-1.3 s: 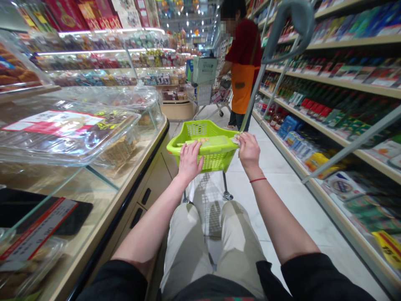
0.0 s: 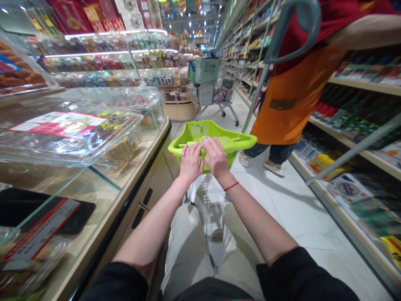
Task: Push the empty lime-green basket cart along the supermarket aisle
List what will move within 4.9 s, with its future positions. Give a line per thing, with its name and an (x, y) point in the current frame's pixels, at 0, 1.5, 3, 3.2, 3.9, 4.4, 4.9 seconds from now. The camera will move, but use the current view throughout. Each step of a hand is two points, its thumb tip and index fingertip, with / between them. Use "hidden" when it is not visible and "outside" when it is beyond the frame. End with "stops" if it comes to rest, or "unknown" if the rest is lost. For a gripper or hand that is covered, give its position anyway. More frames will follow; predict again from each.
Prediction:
crumpled white wipe: (205, 140) (220, 139) (217, 142) (202, 140) (222, 139) (212, 143) (206, 139)
left hand: (202, 158)/(203, 144) (201, 159)/(203, 144) (183, 157)/(188, 147) (184, 157)/(188, 147) (185, 157)/(186, 147) (193, 155)/(195, 146) (198, 156)/(198, 144)
right hand: (206, 146)/(200, 142) (219, 140)/(214, 137) (218, 138)/(213, 137) (201, 142)/(197, 142) (222, 135)/(218, 136) (212, 138)/(208, 138) (207, 139)/(202, 138)

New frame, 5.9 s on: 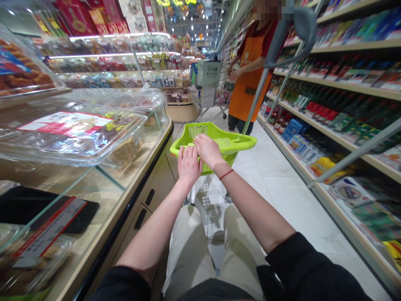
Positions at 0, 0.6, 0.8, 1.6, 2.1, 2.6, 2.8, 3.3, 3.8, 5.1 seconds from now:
crumpled white wipe: (195, 140) (204, 139) (194, 140) (196, 143) (194, 145) (216, 145) (213, 141) (216, 145) (194, 147) (230, 141)
right hand: (196, 142)/(193, 144) (207, 138)/(202, 142) (196, 142)/(191, 143) (197, 146)/(192, 144) (198, 144)/(194, 144) (218, 137)/(215, 141) (214, 138)/(211, 140) (217, 139)/(213, 139) (197, 149)/(190, 146) (230, 142)/(226, 137)

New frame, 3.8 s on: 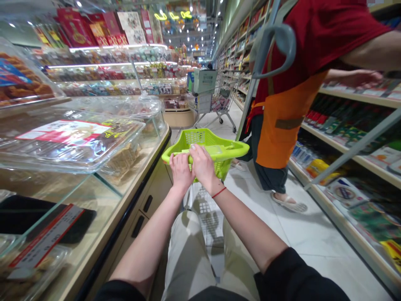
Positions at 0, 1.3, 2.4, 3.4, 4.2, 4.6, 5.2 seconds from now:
crumpled white wipe: (191, 152) (226, 146) (192, 152) (198, 152) (196, 155) (209, 152) (220, 148)
right hand: (194, 154)/(188, 151) (226, 146)/(222, 142) (196, 157)/(190, 153) (204, 159)/(195, 154) (199, 158)/(192, 155) (210, 156)/(203, 151) (219, 153)/(214, 147)

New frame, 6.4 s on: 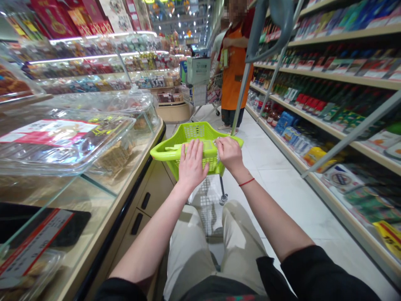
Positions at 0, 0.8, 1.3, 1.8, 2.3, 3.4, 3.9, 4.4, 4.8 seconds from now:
crumpled white wipe: (217, 143) (229, 150) (228, 147) (206, 149) (235, 140) (236, 137) (213, 148) (214, 146) (215, 144)
right hand: (218, 142)/(215, 144) (229, 147)/(223, 143) (230, 142)/(225, 142) (207, 147)/(201, 144) (235, 137)/(234, 135) (240, 139)/(233, 138) (219, 152)/(210, 147) unknown

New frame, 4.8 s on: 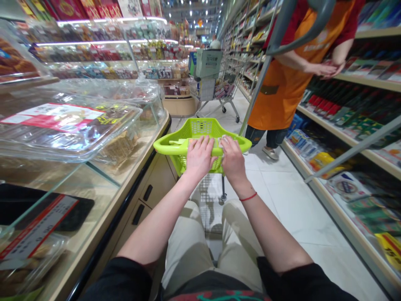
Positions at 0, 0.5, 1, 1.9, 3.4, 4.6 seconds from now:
crumpled white wipe: (222, 140) (228, 142) (245, 142) (223, 146) (238, 149) (231, 147)
right hand: (226, 149)/(218, 140) (232, 149)/(225, 140) (251, 146)/(245, 136) (227, 155)/(221, 143) (238, 153)/(231, 143) (235, 150)/(226, 142)

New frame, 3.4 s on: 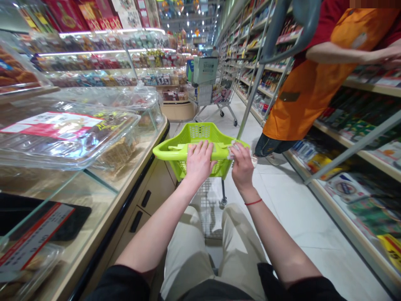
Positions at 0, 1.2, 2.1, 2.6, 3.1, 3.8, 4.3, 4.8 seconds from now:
crumpled white wipe: (234, 153) (228, 151) (221, 149) (188, 147) (215, 146) (222, 146) (184, 148) (223, 143)
left hand: (214, 160)/(212, 144) (211, 161)/(210, 144) (192, 161)/(188, 145) (189, 161)/(188, 148) (193, 161)/(192, 148) (191, 161)/(188, 148) (184, 162)/(186, 151) (189, 160)/(189, 150)
right hand: (235, 157)/(228, 148) (231, 154)/(223, 146) (223, 151)/(216, 145) (192, 152)/(185, 147) (217, 146)/(211, 142) (223, 144)/(218, 141) (187, 149)/(182, 148) (224, 140)/(218, 140)

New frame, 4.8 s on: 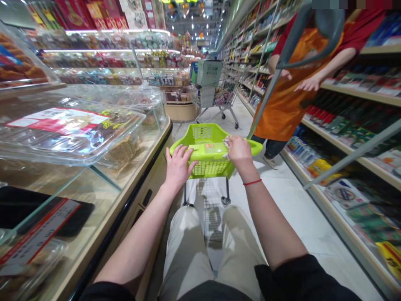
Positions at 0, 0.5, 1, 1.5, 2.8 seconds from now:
crumpled white wipe: (227, 145) (193, 147) (217, 147) (198, 151) (201, 150)
left hand: (193, 160)/(193, 150) (190, 160)/(192, 150) (192, 160)/(189, 146) (187, 161)/(183, 139) (188, 161)/(188, 151)
right hand: (228, 141)/(222, 141) (196, 150)/(190, 147) (220, 147)/(214, 141) (203, 158)/(194, 152) (205, 159)/(194, 151)

